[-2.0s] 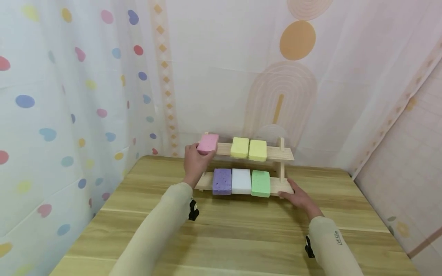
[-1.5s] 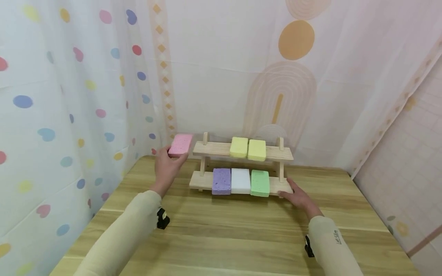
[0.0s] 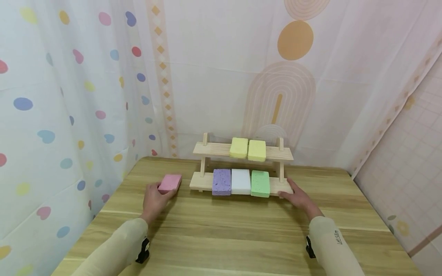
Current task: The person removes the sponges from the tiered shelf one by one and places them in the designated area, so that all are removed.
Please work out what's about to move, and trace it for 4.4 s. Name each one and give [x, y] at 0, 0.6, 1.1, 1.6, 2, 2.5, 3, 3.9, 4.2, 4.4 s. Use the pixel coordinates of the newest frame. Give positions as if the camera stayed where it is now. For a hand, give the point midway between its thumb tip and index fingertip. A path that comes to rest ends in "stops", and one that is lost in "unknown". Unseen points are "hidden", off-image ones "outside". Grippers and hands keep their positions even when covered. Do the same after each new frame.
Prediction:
left hand: [159, 186] [160, 191] [159, 192] [158, 185] [163, 177] [179, 167] [196, 160] [215, 150] [220, 149] [222, 148]

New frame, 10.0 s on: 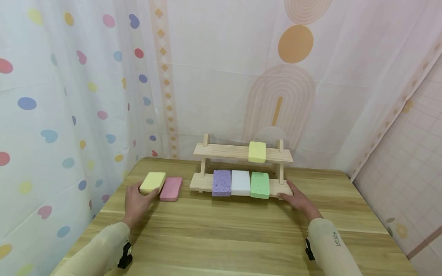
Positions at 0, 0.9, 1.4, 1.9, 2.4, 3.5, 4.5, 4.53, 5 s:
left hand: [142, 186] [141, 190] [140, 191] [138, 192] [137, 184] [174, 164] [223, 153] [224, 153] [238, 153]

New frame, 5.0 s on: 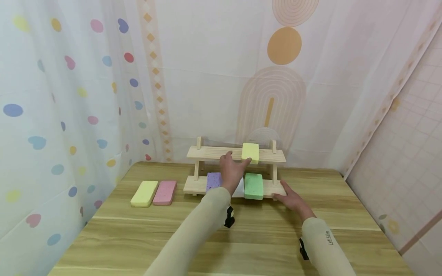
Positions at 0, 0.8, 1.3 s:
left hand: [231, 155] [241, 155] [237, 156]

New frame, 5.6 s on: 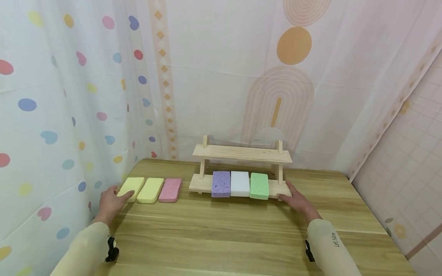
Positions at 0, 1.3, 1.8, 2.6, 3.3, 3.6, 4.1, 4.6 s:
purple sponge: [221, 184] [221, 184] [222, 183] [219, 182] [206, 183] [199, 180] [180, 189] [165, 207]
left hand: [117, 187] [209, 183] [213, 186] [207, 187] [194, 187] [187, 185] [168, 193] [153, 210]

